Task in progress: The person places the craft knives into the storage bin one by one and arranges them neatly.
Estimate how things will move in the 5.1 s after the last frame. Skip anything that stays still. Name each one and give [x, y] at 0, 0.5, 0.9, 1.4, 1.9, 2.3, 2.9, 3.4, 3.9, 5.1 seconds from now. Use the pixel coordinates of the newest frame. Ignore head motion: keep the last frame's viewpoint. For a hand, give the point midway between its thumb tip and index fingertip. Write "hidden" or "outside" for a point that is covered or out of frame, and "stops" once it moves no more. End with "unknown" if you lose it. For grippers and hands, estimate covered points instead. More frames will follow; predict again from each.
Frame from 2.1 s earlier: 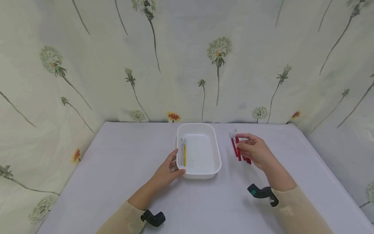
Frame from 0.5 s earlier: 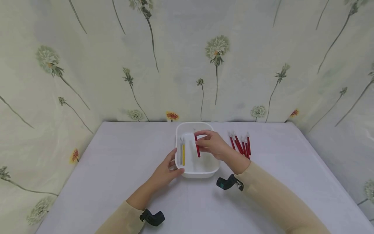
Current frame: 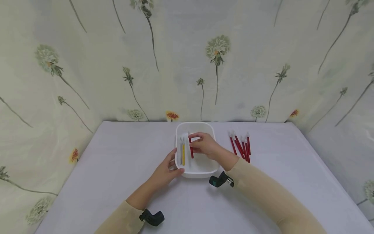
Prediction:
red craft knife: [191, 146] [188, 148] [188, 150] [188, 150] [188, 151] stops
right hand: [196, 140] [193, 144] [193, 145] [193, 145] [193, 146] [193, 146] [194, 144] [198, 142] [206, 142] [245, 141]

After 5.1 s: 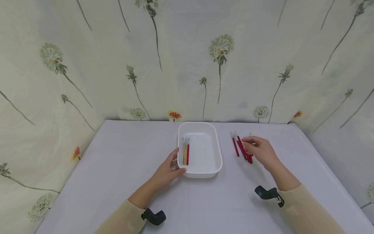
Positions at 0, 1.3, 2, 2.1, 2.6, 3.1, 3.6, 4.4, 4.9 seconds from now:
red craft knife: [251, 144] [251, 144] [252, 143] [252, 144] [254, 145] [255, 146] [254, 145] [244, 141] [234, 141]
right hand: [247, 140] [256, 141] [256, 142] [256, 142] [256, 143] [257, 144] [257, 142] [248, 139] [237, 137]

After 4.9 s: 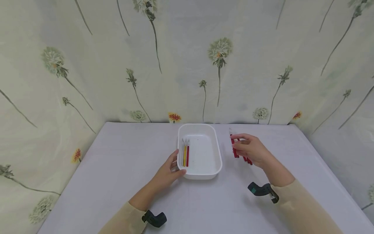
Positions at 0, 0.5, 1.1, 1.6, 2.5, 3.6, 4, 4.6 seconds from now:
red craft knife: [233, 144] [222, 143] [209, 145] [201, 147] [194, 150] stops
right hand: [237, 139] [225, 140] [215, 141] [206, 143] [199, 147] stops

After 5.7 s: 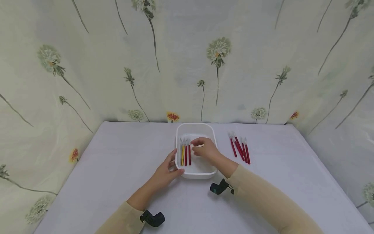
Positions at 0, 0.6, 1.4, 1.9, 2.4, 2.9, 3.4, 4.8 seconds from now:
right hand: [199, 145] [207, 143] [232, 142] [247, 142] [251, 146] [251, 147] [251, 148] [250, 141]

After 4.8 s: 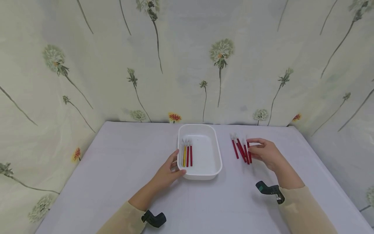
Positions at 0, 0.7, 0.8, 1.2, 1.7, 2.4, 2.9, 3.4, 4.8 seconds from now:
red craft knife: [249, 151] [240, 148] [237, 147] [230, 145] [219, 144] [204, 147] [198, 148] [196, 150] [196, 152]
right hand: [252, 143] [242, 140] [240, 139] [233, 137] [223, 137] [209, 140] [204, 142] [202, 144] [200, 148]

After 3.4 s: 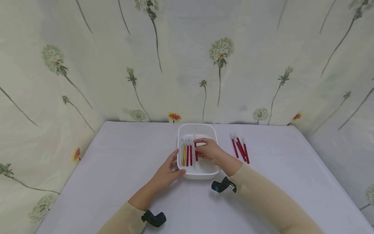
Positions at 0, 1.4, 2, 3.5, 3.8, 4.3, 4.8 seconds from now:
right hand: [201, 144] [200, 147] [200, 147] [202, 144] [204, 140] [218, 141] [235, 140]

